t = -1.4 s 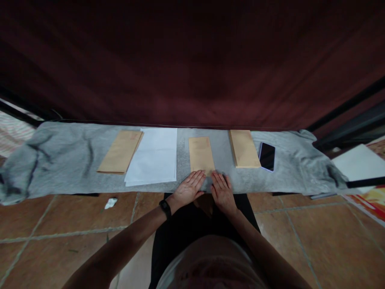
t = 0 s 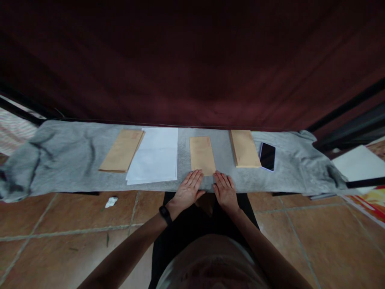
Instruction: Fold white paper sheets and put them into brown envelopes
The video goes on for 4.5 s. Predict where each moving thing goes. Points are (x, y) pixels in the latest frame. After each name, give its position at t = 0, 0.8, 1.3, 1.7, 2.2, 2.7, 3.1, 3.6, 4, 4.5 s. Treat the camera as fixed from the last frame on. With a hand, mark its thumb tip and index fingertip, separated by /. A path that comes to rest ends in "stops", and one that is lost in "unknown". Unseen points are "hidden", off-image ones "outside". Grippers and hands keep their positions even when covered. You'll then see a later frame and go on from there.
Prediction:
left hand: (203, 191)/(203, 176) (206, 188)/(205, 173) (207, 187)/(208, 172) (205, 181)/(206, 167) (209, 167)/(209, 156) (212, 157)/(209, 147) (213, 152)/(209, 142) (213, 151)/(209, 141) (210, 156)/(211, 148) (209, 168)/(212, 159)

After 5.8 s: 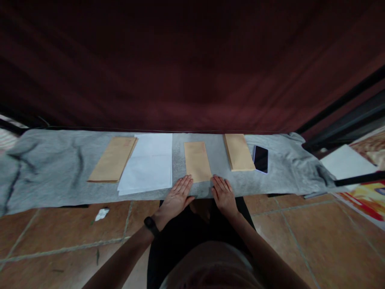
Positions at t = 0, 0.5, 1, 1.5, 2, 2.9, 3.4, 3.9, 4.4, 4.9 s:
brown envelope: (197, 161) (197, 159) (199, 160) (243, 148) (242, 149) stops
white paper sheet: (149, 161) (149, 161) (149, 161) (149, 161) (149, 161) (149, 161) (149, 161) (149, 162) (153, 165) (202, 167)
left hand: (192, 197)/(194, 181) (192, 195)/(193, 181) (193, 196)/(194, 182) (192, 195)/(193, 181) (191, 194)/(193, 181) (171, 186)/(165, 172) (155, 185)/(148, 171) (159, 188)/(156, 178) (164, 189)/(168, 185) (206, 197)/(206, 192)
right hand: (213, 190)/(211, 178) (210, 175)/(210, 174) (210, 174)/(212, 176) (254, 164)/(255, 165) (254, 161)/(256, 163) unknown

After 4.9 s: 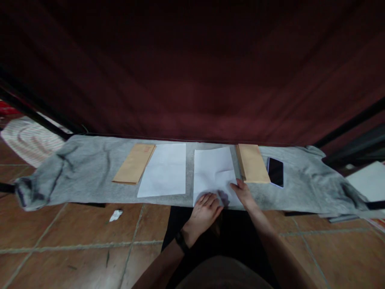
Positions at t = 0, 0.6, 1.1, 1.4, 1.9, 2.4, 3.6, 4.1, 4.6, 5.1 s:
left hand: (219, 207)/(219, 201) (174, 178)/(172, 171) (211, 199)/(213, 185) (208, 193)/(206, 179) (203, 194)/(201, 180) (205, 199)/(214, 190) (196, 174)/(198, 167) (211, 177)/(209, 167) (211, 183)/(204, 172) (205, 183)/(198, 173)
right hand: (229, 183)/(228, 184) (225, 184)/(227, 172) (215, 187)/(213, 177) (218, 187)/(218, 176) (236, 194)/(238, 182) (222, 191)/(223, 178) (214, 181)/(213, 172) (212, 182)/(211, 172) (218, 182)/(219, 172) (229, 189)/(232, 178)

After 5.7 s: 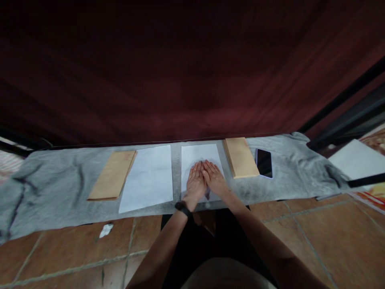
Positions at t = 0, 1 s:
left hand: (202, 177)/(202, 165) (189, 166)/(182, 158)
right hand: (205, 173)/(203, 164) (213, 163)/(217, 155)

